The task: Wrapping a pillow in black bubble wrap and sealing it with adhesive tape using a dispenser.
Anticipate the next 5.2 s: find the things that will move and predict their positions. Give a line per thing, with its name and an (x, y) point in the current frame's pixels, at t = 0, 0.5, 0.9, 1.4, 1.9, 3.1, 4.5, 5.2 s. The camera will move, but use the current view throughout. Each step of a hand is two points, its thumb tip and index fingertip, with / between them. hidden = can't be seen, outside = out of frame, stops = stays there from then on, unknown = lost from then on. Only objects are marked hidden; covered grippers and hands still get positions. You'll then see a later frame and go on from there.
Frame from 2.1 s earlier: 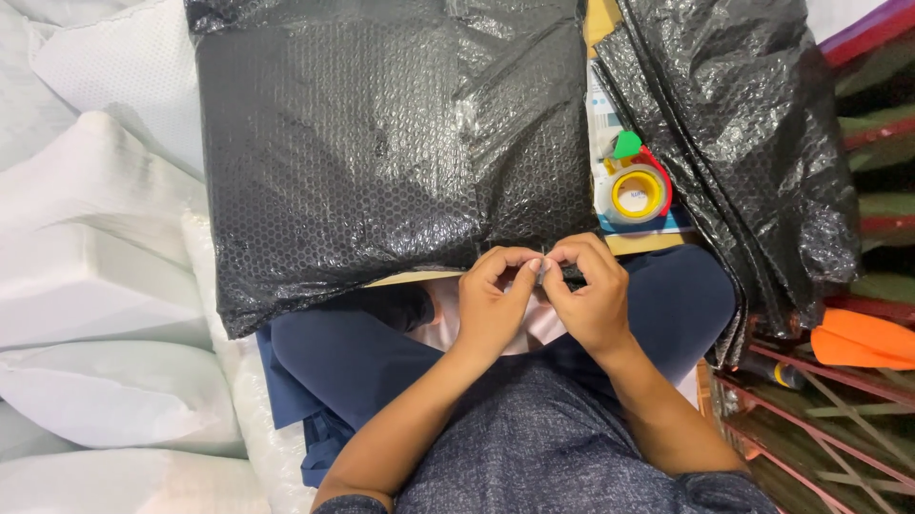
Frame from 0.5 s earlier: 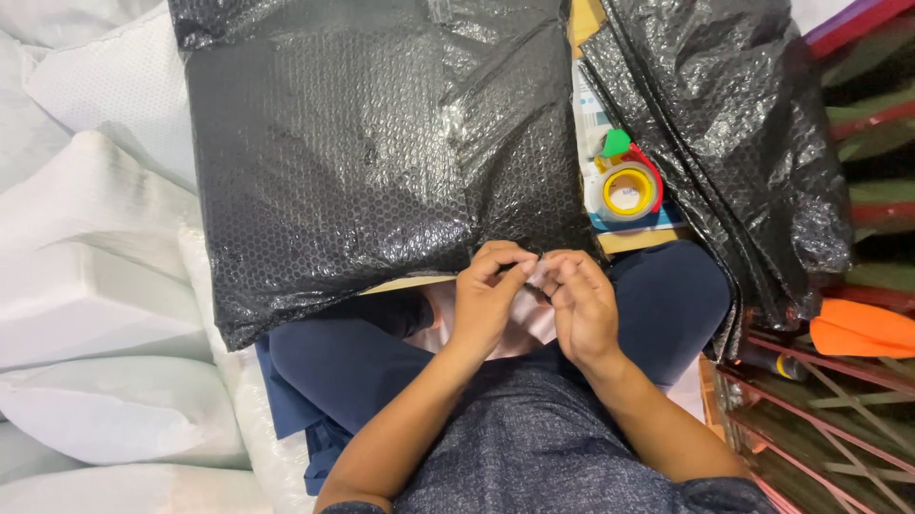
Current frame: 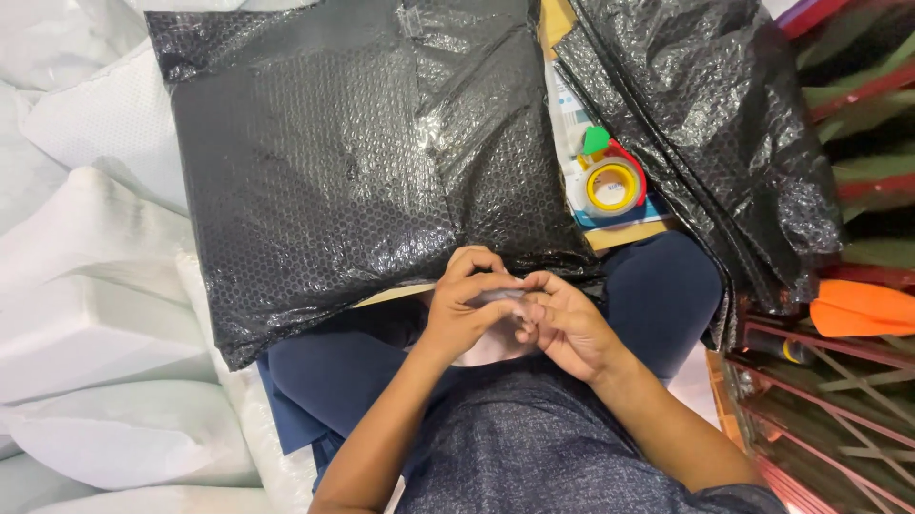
piece of clear tape: (512, 296) (525, 306) (534, 316) (611, 289) (593, 256) (578, 217) (569, 223) (543, 219)
left hand: (523, 306)/(520, 281) (525, 314)/(525, 307) (536, 322)/(538, 317) (535, 282)/(544, 250) (557, 316)/(541, 248) (554, 241)/(531, 243) (541, 248)/(546, 215) (540, 249)/(545, 220)
right hand: (532, 306)/(526, 279) (525, 324)/(537, 296) (534, 323)/(539, 312) (587, 307)/(620, 297) (596, 264)/(616, 255) (552, 226)/(594, 199) (573, 224)/(578, 222) (552, 222)/(551, 213)

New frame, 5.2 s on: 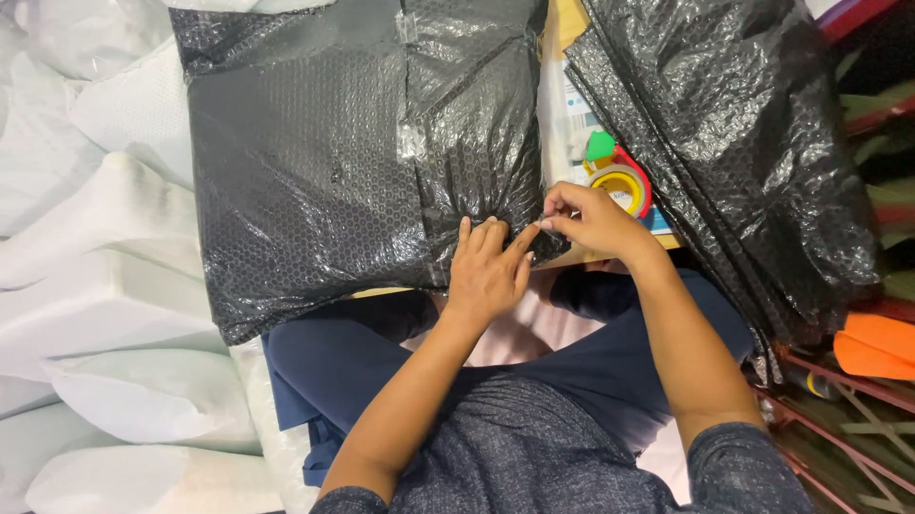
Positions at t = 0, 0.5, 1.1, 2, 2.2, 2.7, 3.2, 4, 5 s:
left hand: (530, 252)/(537, 222) (532, 251)/(537, 225) (530, 253)/(541, 219) (531, 256)/(534, 217) (531, 257)/(535, 218) (533, 258)/(538, 217) (530, 257)/(537, 219) (533, 254)/(535, 214) (397, 287)/(411, 257)
right hand: (551, 225)/(550, 216) (554, 217)/(551, 211) (554, 217)/(551, 203) (541, 226)/(535, 219) (542, 240)/(536, 218) (540, 249)/(539, 213) (538, 252)/(541, 207) (536, 249)/(540, 208) (508, 260)/(552, 200)

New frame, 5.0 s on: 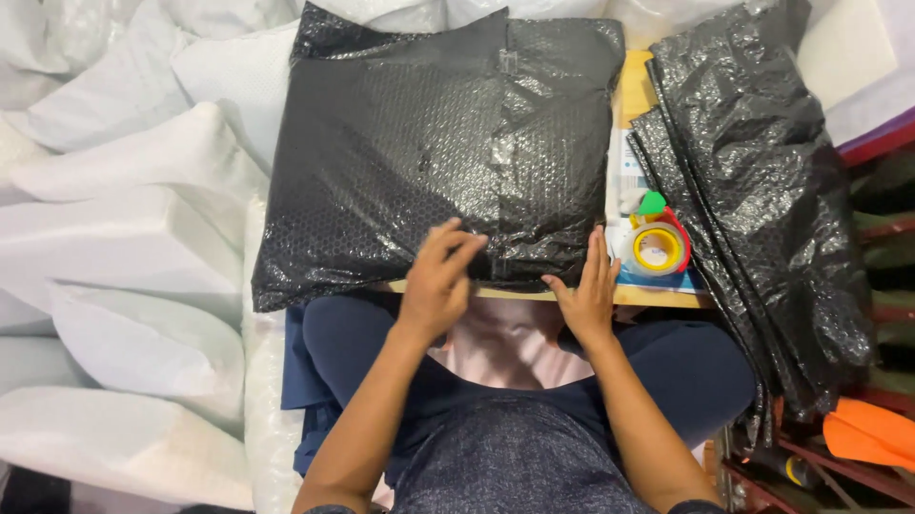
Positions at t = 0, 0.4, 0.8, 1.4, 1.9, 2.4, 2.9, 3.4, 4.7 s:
pillow wrapped in black bubble wrap: (440, 163) (447, 151) (449, 146) (460, 144) (443, 158) stops
red, yellow and green tape dispenser: (656, 241) (656, 241) (656, 241) (656, 241) (659, 219) (664, 216) (685, 215) (553, 279) (440, 342)
left hand: (455, 265)/(483, 236) (289, 268)/(259, 251) (288, 277)/(271, 267) (300, 277)/(288, 262) (313, 285)/(297, 276) (296, 305)/(294, 291) (304, 310)/(280, 292) (459, 313)/(451, 260) (437, 332)/(445, 304)
right hand: (542, 276)/(594, 231) (550, 280)/(604, 222) (545, 276)/(593, 222) (568, 251)/(617, 189) (667, 236)/(686, 212) (682, 228)/(693, 214) (694, 240)/(709, 232) (547, 291)/(569, 282) (460, 311)/(469, 313)

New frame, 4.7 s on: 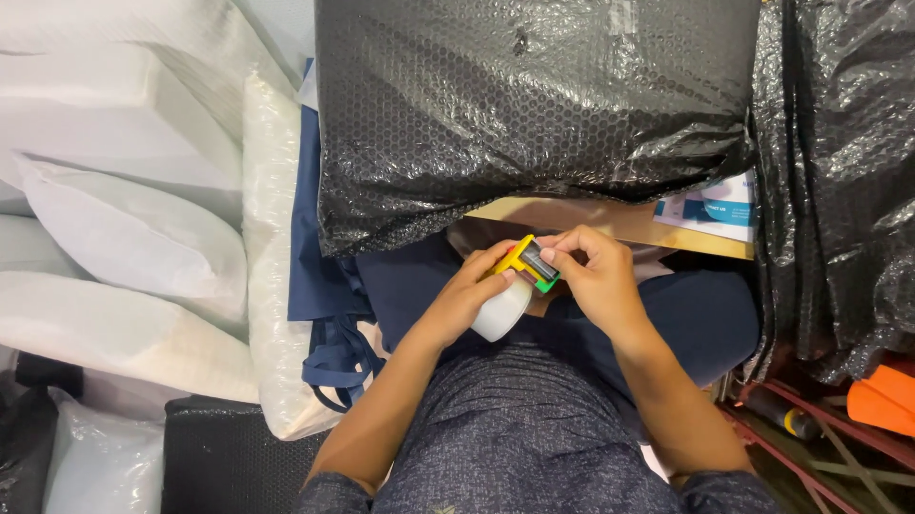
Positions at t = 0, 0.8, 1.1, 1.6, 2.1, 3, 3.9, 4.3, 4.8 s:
left hand: (514, 276)/(516, 243) (520, 271)/(526, 247) (521, 271)/(525, 250) (522, 267)/(537, 254) (515, 271)/(530, 262) (527, 285)/(528, 272) (520, 281)/(521, 263) (516, 275)/(517, 262) (521, 279)/(526, 255)
right hand: (539, 253)/(550, 258) (552, 252)/(556, 258) (552, 252)/(556, 258) (554, 257)/(557, 265) (551, 260)/(555, 272) (546, 263)/(546, 273) (531, 280)/(545, 280) (557, 258)/(557, 268) (536, 269)/(540, 266)

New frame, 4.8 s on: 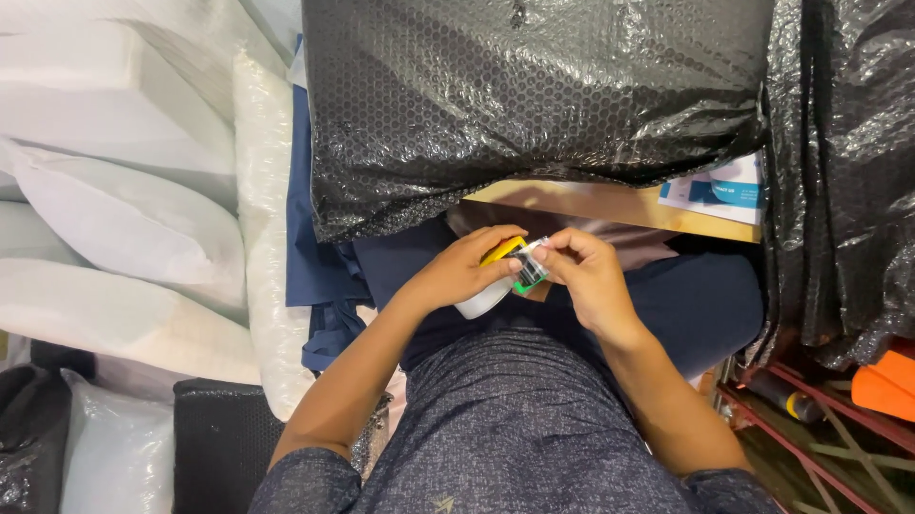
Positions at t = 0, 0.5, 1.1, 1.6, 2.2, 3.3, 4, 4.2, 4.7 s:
red, yellow and green tape dispenser: (503, 278) (510, 278) (508, 280) (508, 280) (515, 276) (584, 257) (655, 270) (715, 247) (739, 215)
left hand: (518, 264)/(523, 239) (521, 261)/(525, 249) (514, 269)/(520, 252) (512, 270)/(520, 252) (521, 265)/(528, 247) (595, 222)/(616, 219) (652, 194)/(665, 205) (620, 207)/(626, 211) (529, 244)/(534, 237)
right hand: (533, 252)/(537, 249) (547, 245)/(549, 249) (538, 251)/(541, 253) (532, 252)/(536, 255) (533, 246)/(539, 253) (586, 276)/(585, 266) (664, 283)/(663, 279) (718, 264)/(717, 257) (736, 233)/(741, 227)

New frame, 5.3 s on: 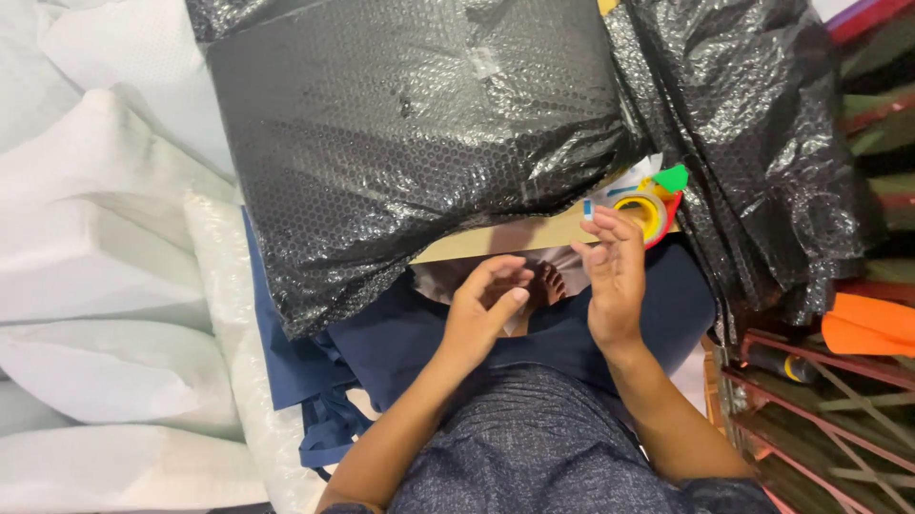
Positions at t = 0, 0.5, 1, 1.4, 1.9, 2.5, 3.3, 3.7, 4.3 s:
pillow wrapped in black bubble wrap: (415, 111) (415, 111) (415, 111) (415, 111) (415, 111) (415, 111) (410, 97) (418, 93) (425, 95)
piece of clear tape: (583, 253) (515, 262) (484, 275) (449, 265) (445, 273) (395, 312) (377, 315) hidden hidden
left hand: (529, 293)/(523, 261) (516, 280)/(516, 268) (466, 267)/(471, 263) (420, 265)/(424, 261) (402, 275)/(403, 253) (385, 322)/(382, 317) (304, 338)/(294, 323) (278, 327)/(285, 318) (281, 310)/(276, 310)
right hand: (599, 245)/(597, 216) (518, 252)/(513, 214) (489, 283)/(478, 230) (516, 260)/(473, 276) (467, 274)/(469, 282) (404, 319)/(402, 295) (377, 314)/(384, 314) (369, 305)/(381, 310) (344, 309)/(356, 308)

